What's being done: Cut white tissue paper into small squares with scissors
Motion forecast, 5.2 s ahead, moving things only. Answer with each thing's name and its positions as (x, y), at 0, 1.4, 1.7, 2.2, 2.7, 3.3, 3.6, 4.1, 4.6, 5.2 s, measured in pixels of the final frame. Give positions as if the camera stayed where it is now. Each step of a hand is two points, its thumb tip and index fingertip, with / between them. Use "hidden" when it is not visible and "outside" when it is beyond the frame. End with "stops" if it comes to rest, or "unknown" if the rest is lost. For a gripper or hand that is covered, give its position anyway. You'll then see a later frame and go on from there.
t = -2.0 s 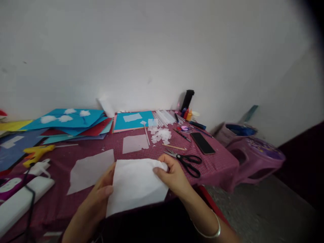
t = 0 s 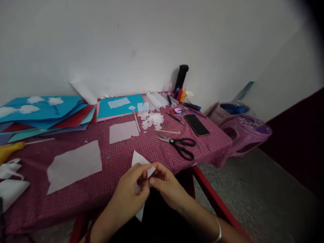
white tissue paper sheet: (142, 171) (145, 187) (142, 188) (141, 191) (140, 194) (138, 192) (137, 194) (138, 193) (138, 196) (137, 188)
left hand: (145, 180)/(153, 170) (147, 177)/(146, 178) (147, 177)/(147, 181) (144, 180)/(145, 179) (144, 178)/(146, 181) (142, 176)/(143, 183) (138, 180)/(142, 183) (140, 181)/(144, 182) (143, 175)/(143, 183) (138, 169)/(139, 172)
right hand: (149, 182)/(148, 174) (147, 171)/(151, 172) (146, 171)/(150, 172) (143, 173)/(148, 174) (144, 173)/(148, 174) (142, 175)/(146, 175) (141, 173)/(146, 173) (142, 173)/(146, 174) (144, 174)/(148, 174) (145, 168)/(146, 167)

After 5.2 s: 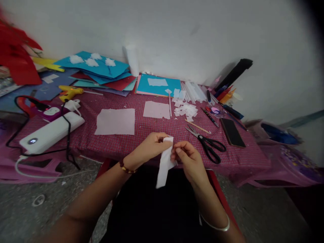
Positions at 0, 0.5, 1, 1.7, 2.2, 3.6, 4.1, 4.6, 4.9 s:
white tissue paper sheet: (166, 161) (162, 150) (162, 147) (172, 156) (172, 162) (170, 160) stops
left hand: (172, 145)/(172, 148) (159, 137)/(153, 135) (154, 127)/(153, 122) (177, 148)/(175, 148) (180, 150)/(177, 150) (176, 147)/(174, 149) (173, 142)/(171, 144) (173, 143)/(171, 145) (177, 144)/(170, 147)
right hand: (176, 147)/(176, 147) (181, 148)/(180, 145) (186, 143)/(182, 139) (181, 149)/(177, 142) (179, 150)/(178, 147) (179, 147)/(177, 145) (177, 142)/(175, 143) (177, 142)/(178, 145) (177, 143)/(177, 146)

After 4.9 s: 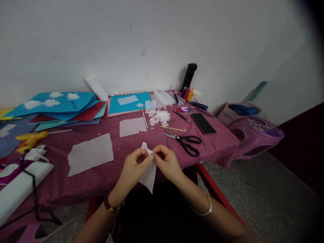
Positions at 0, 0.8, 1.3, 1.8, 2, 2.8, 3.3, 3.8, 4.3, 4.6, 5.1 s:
white tissue paper sheet: (148, 172) (150, 162) (152, 170) (150, 162) (151, 158) (152, 165) (151, 167) (151, 171) (150, 177) (153, 179) (153, 175)
left hand: (152, 155)/(147, 161) (150, 154)/(144, 154) (155, 161)/(147, 166) (148, 159)/(149, 153) (150, 158)/(149, 156) (145, 160)/(146, 167) (141, 160)/(145, 160) (147, 154)/(147, 164) (146, 159)/(144, 165) (147, 165)/(145, 170) (146, 159)/(143, 165)
right hand: (153, 155)/(153, 157) (160, 150)/(161, 153) (158, 158)/(158, 160) (163, 155)/(163, 157) (167, 154)/(167, 156) (158, 168)/(157, 152) (162, 161)/(161, 162) (158, 155)/(162, 162) (154, 163)/(158, 169) (155, 162)/(156, 166) (158, 160)/(160, 164)

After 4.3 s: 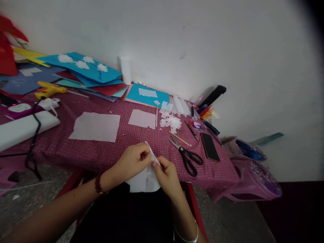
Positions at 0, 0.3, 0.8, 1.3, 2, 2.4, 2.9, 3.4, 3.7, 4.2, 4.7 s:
white tissue paper sheet: (145, 174) (147, 177) (149, 174) (152, 173) (149, 173) (156, 167) (149, 170) (152, 177) (152, 174) (153, 179) (154, 177)
left hand: (147, 155)/(144, 160) (146, 162)/(143, 165) (148, 155)/(143, 160) (152, 164)/(145, 172) (147, 161)/(142, 166) (147, 164)/(142, 166) (147, 157)/(144, 163) (147, 168)/(144, 173) (155, 164)/(147, 167) (150, 164)/(144, 172) (156, 163)/(149, 169)
right hand: (154, 162)/(155, 170) (155, 162)/(154, 166) (158, 161)/(159, 166) (162, 159)/(162, 165) (158, 165)/(157, 165) (166, 158)/(167, 160) (159, 166)/(158, 167) (158, 167)/(156, 170) (158, 163)/(158, 167) (156, 166)/(158, 162) (160, 162)/(159, 167)

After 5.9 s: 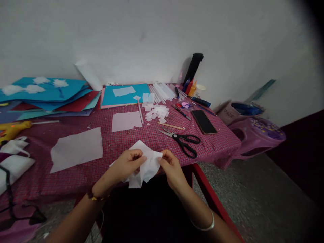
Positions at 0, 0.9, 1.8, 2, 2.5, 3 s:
white tissue paper sheet: (144, 165) (145, 174) (136, 161) (133, 162) (143, 171) (144, 169)
left hand: (148, 158)/(140, 165) (144, 164)/(138, 173) (154, 175)/(150, 183) (155, 177)/(150, 185) (134, 167)/(130, 171) (145, 161)/(144, 161)
right hand: (158, 158)/(161, 159) (159, 163)/(162, 165) (153, 161)/(149, 160) (151, 162)/(151, 165) (152, 156)/(149, 156) (151, 154)/(150, 157)

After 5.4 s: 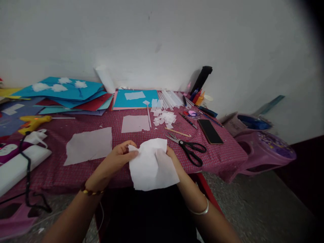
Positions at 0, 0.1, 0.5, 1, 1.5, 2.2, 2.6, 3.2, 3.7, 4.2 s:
white tissue paper sheet: (151, 165) (154, 164) (155, 161) (154, 164) (147, 162) (151, 152) (149, 153) (148, 152) (150, 155) (149, 155)
left hand: (140, 152)/(136, 151) (141, 155)/(139, 153) (137, 152)/(133, 154) (136, 157)/(128, 157) (134, 143)/(128, 145) (151, 168)/(146, 163) (148, 155)/(142, 160) (148, 161)/(147, 162) (148, 162)/(144, 166) (140, 160)/(152, 152)

